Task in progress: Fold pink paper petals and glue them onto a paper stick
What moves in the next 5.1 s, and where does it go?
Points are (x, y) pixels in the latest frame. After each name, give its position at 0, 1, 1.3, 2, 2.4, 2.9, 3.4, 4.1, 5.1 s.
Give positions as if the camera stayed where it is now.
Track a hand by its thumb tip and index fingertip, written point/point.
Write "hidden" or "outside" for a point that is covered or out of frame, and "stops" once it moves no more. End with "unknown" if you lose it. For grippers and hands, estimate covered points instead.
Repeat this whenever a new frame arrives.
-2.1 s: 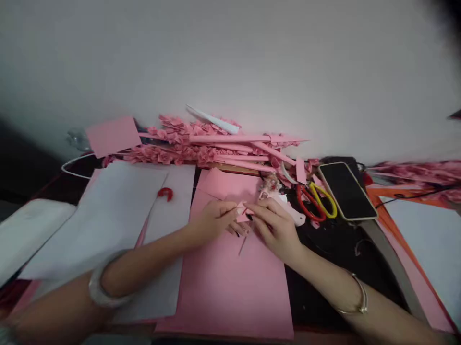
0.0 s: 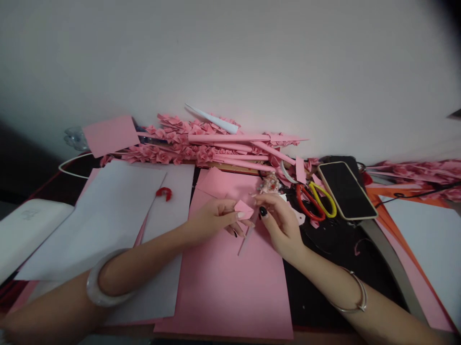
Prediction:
small folded pink paper petal: (243, 210) (248, 215) (244, 209) (244, 207) (245, 210) (246, 210) (245, 208) (245, 208) (246, 230)
left hand: (247, 215)/(249, 221) (247, 219)/(249, 226) (243, 213)/(242, 222) (243, 213)/(244, 221) (242, 212)/(244, 219) (242, 213)/(245, 221) (243, 211)/(250, 217) (244, 216)/(249, 219) (243, 230)/(248, 242)
right hand: (263, 211)/(255, 201) (258, 209)/(260, 221) (260, 211)/(250, 198) (254, 216)/(244, 198) (253, 218)/(241, 203) (249, 221)/(243, 198) (250, 222)/(240, 202) (251, 222)/(239, 204) (249, 222)/(255, 235)

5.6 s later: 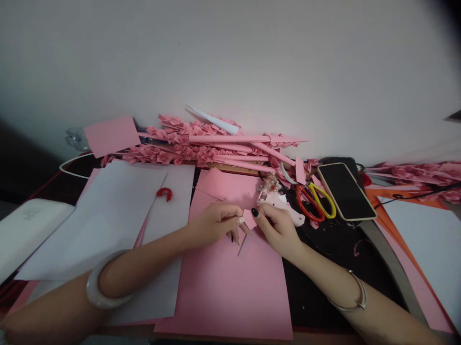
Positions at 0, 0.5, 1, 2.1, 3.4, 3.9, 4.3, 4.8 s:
small folded pink paper petal: (249, 218) (245, 222) (241, 215) (243, 222) (244, 232) (246, 218) (246, 217) (245, 214)
left hand: (245, 221)/(244, 231) (250, 230)/(247, 228) (245, 218)/(244, 224) (247, 226)/(234, 228) (245, 239)/(244, 239) (242, 221)/(241, 225) (244, 220)/(241, 223) (243, 206)/(243, 218)
right hand: (255, 212)/(265, 228) (251, 218)/(263, 233) (256, 215)/(249, 214) (251, 226)/(241, 221) (248, 228)/(255, 242) (262, 210)/(258, 216) (259, 211)/(256, 217) (253, 213)/(254, 214)

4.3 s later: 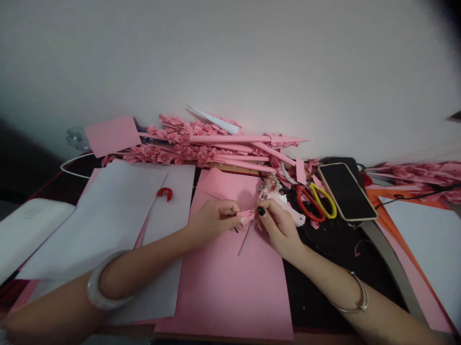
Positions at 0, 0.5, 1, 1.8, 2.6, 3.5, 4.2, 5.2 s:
small folded pink paper petal: (246, 217) (246, 214) (248, 213) (247, 217) (247, 218) (246, 225) (242, 232) (246, 227)
left hand: (244, 220)/(242, 224) (243, 206)/(243, 218) (244, 211)/(248, 215) (244, 217)/(245, 221) (248, 219)/(246, 224) (250, 227)/(244, 213) (250, 241)/(259, 212) (249, 225)/(241, 232)
right hand: (259, 211)/(256, 217) (253, 213)/(255, 214) (254, 212)/(256, 214) (250, 217)/(257, 228) (251, 217)/(259, 232) (249, 219)/(261, 234) (249, 227)/(258, 240) (251, 219)/(258, 233)

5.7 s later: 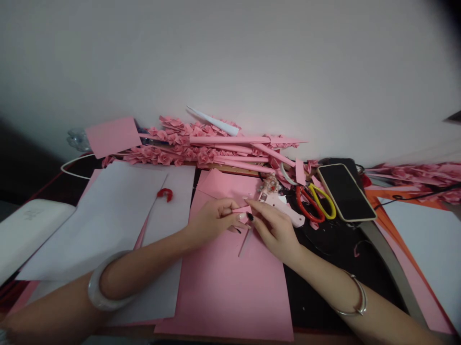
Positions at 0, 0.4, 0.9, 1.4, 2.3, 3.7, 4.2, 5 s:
small folded pink paper petal: (243, 213) (244, 212) (244, 217) (245, 218) (242, 213) (245, 226) stops
left hand: (247, 216)/(242, 219) (248, 215)/(242, 218) (246, 214)/(241, 221) (248, 214)/(242, 222) (247, 216)/(243, 218) (251, 227)/(250, 233) (246, 235)/(246, 241) (254, 229)/(252, 236)
right hand: (255, 217)/(243, 201) (255, 217)/(244, 199) (256, 216)/(243, 209) (254, 215)/(246, 215) (258, 221)/(244, 210) (252, 221)/(239, 213) (244, 225)/(247, 231) (262, 221)/(243, 225)

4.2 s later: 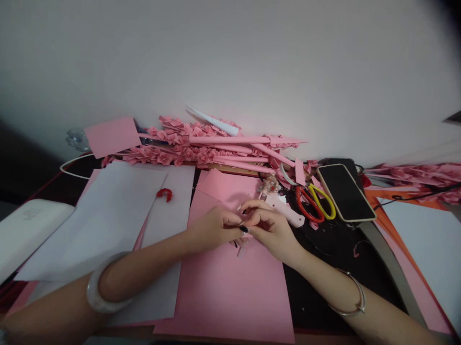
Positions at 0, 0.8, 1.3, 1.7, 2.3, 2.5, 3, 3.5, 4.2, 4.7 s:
small folded pink paper petal: (245, 231) (247, 229) (246, 230) (246, 215) (242, 209) (242, 210) (242, 210) (241, 209) (247, 232) (245, 224)
left hand: (246, 235)/(246, 242) (253, 229)/(251, 236) (250, 232)/(249, 241) (248, 219)/(246, 229) (246, 214)/(247, 219) (246, 215)/(248, 219) (247, 214)/(246, 221) (247, 214)/(245, 221) (251, 235)/(247, 245) (239, 231)/(231, 236)
right hand: (244, 225)/(247, 232) (262, 222)/(243, 225) (247, 222)/(256, 236) (263, 209)/(255, 209) (258, 214)/(248, 208) (259, 214)/(245, 208) (260, 219)/(243, 208) (259, 221)/(242, 211) (248, 224)/(258, 241) (248, 231)/(258, 245)

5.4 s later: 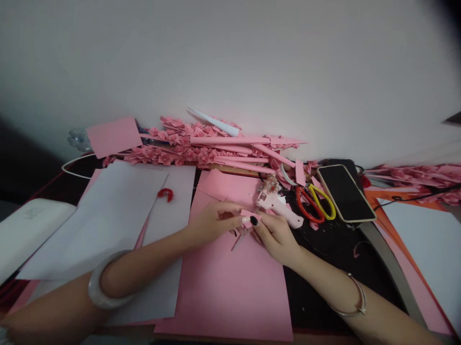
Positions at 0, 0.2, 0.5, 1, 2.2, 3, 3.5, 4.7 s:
small folded pink paper petal: (247, 218) (246, 217) (247, 216) (246, 216) (243, 213) (247, 227) stops
left hand: (248, 220)/(251, 217) (248, 218)/(253, 220) (247, 216)/(250, 220) (244, 214)/(251, 215) (247, 219)/(246, 225) (247, 234)/(248, 241) (247, 235)/(250, 243) (255, 232)/(247, 238)
right hand: (253, 220)/(252, 236) (253, 219)/(252, 235) (255, 215)/(260, 229) (257, 216)/(244, 209) (259, 220)/(248, 207) (249, 223)/(243, 220) (250, 225)/(245, 231) (253, 220)/(256, 234)

